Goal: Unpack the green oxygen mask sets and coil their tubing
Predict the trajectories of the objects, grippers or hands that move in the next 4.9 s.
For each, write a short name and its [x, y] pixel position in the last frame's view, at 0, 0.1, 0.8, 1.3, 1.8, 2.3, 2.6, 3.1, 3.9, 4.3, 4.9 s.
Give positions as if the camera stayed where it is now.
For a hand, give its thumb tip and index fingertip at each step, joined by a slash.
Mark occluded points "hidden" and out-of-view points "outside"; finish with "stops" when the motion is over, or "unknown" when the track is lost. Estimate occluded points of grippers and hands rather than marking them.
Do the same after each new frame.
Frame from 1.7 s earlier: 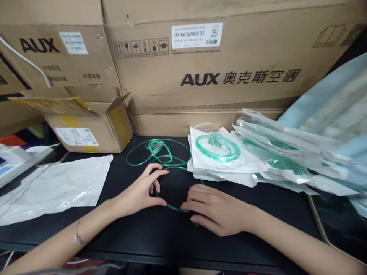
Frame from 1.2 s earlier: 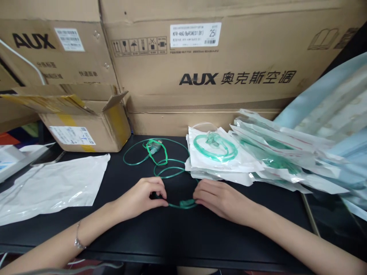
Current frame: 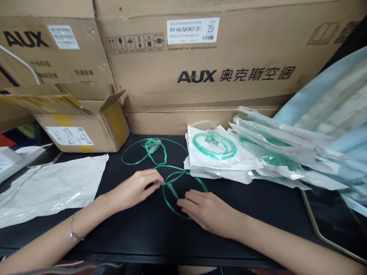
green oxygen mask with tubing: [166, 172] [167, 172] [167, 177] [165, 183] [168, 189] [165, 187] [164, 184] [162, 184] [162, 186] [162, 185] [162, 183]
left hand: [159, 183]/[164, 186] [153, 169]/[158, 170] [160, 183]/[167, 182] [171, 193]/[173, 188] [167, 200]/[167, 186] [168, 185]/[170, 186] [163, 188]/[166, 180] [161, 179]/[165, 175] [165, 182]/[168, 185] [155, 186]/[156, 177] [149, 161]/[150, 163]
right hand: [185, 209]/[179, 206] [182, 227]/[180, 210] [170, 217]/[169, 211] [182, 189]/[174, 188] [186, 190]/[177, 185] [188, 189]/[182, 182] [186, 183]/[182, 185] [179, 191]/[183, 178] [181, 180]/[178, 178] [187, 182]/[182, 181] [191, 180]/[180, 171]

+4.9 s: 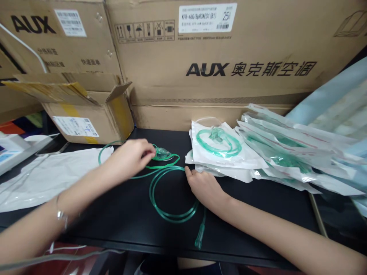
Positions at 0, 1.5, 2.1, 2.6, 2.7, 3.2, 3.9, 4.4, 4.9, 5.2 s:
green oxygen mask with tubing: [166, 177] [165, 175] [169, 179] [180, 178] [180, 176] [165, 185] [151, 178] [155, 184] [167, 170] [162, 161]
left hand: [154, 155]/[155, 157] [197, 225]/[199, 213] [153, 191]/[152, 200] [162, 214]/[160, 218] [161, 206]/[159, 213] [150, 179]/[157, 180] [153, 168]/[158, 169] [171, 163]/[176, 160] [169, 135]/[169, 131] [150, 143]/[145, 139]
right hand: [196, 177]/[185, 167] [197, 177]/[185, 165] [203, 218]/[197, 220] [169, 236]/[171, 225] [168, 226]/[171, 213] [185, 192]/[177, 188] [164, 203]/[163, 198] [182, 224]/[166, 210] [177, 213]/[180, 201] [179, 205]/[184, 197]

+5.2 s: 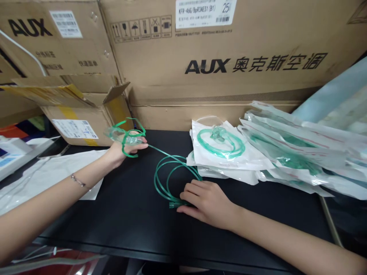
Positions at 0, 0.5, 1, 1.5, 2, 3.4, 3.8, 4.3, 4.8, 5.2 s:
green oxygen mask with tubing: [161, 164] [165, 186] [170, 185] [173, 188] [174, 186] [174, 186] [174, 186] [176, 182] [162, 184] [160, 182]
white and clear plastic pouch: [54, 179] [54, 179] [54, 179] [54, 179] [57, 180] [190, 118] [195, 131] [189, 139] [182, 140] [178, 141]
left hand: [148, 145]/[144, 141] [159, 170]/[164, 172] [162, 176]/[166, 175] [147, 165]/[171, 169] [99, 185]/[106, 183] [187, 148]/[192, 144] [166, 163]/[154, 147] [170, 174]/[166, 162] [153, 168]/[155, 162] [161, 171]/[161, 155]
right hand: [178, 209]/[183, 201] [182, 217]/[179, 198] [181, 199]/[187, 194] [225, 195]/[218, 187] [224, 178]/[218, 173] [209, 140]/[203, 144] [208, 142]/[200, 146] [202, 144]/[194, 147] [191, 143]/[184, 143] [190, 147]/[183, 143]

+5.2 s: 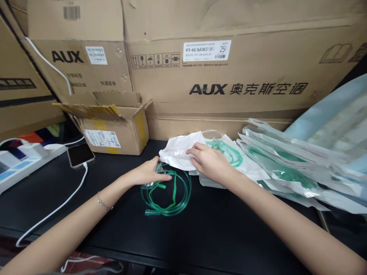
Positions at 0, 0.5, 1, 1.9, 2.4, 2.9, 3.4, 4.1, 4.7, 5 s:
green oxygen mask with tubing: [165, 189] [169, 202] [176, 184] [169, 179] [179, 179] [179, 175] [176, 175] [168, 170] stops
white and clear plastic pouch: [183, 152] [185, 152] [184, 152] [183, 152] [186, 154] [185, 154] [180, 154] [176, 151] [176, 157] [176, 158]
left hand: [165, 179]/[165, 164] [158, 189]/[160, 182] [166, 171]/[166, 163] [167, 168]/[162, 152] [175, 166]/[168, 155] [170, 168]/[166, 166] [169, 166]/[174, 168] [164, 155]/[163, 151] [159, 169]/[164, 167] [161, 169]/[165, 167]
right hand: [193, 157]/[187, 154] [193, 153]/[186, 152] [193, 152]/[186, 148] [186, 154]/[179, 153] [185, 161]/[182, 144] [187, 151]/[185, 149] [185, 150]/[182, 148] [167, 180]/[166, 156] [173, 195]/[167, 164] [173, 191]/[171, 186]

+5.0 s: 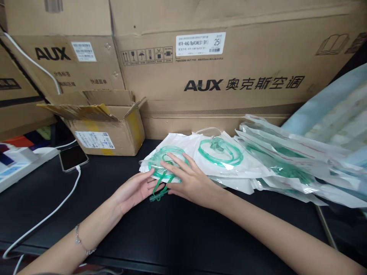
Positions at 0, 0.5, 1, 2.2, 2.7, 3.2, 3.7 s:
green oxygen mask with tubing: [165, 170] [165, 165] [162, 163] [163, 172] [188, 160] [188, 171] [224, 150]
white and clear plastic pouch: [171, 158] [168, 160] [162, 163] [169, 177] [188, 157] [189, 169] [227, 152]
left hand: [156, 170]/[161, 168] [157, 172]/[160, 168] [160, 172]/[158, 169] [189, 145]/[190, 133] [181, 129]/[174, 122] [183, 135]/[182, 131] unknown
right hand: [169, 192]/[167, 187] [178, 166]/[177, 169] [171, 176]/[167, 160] [188, 115]/[171, 103] [202, 131]/[200, 131] [208, 134]/[210, 144] [230, 124]/[231, 115]

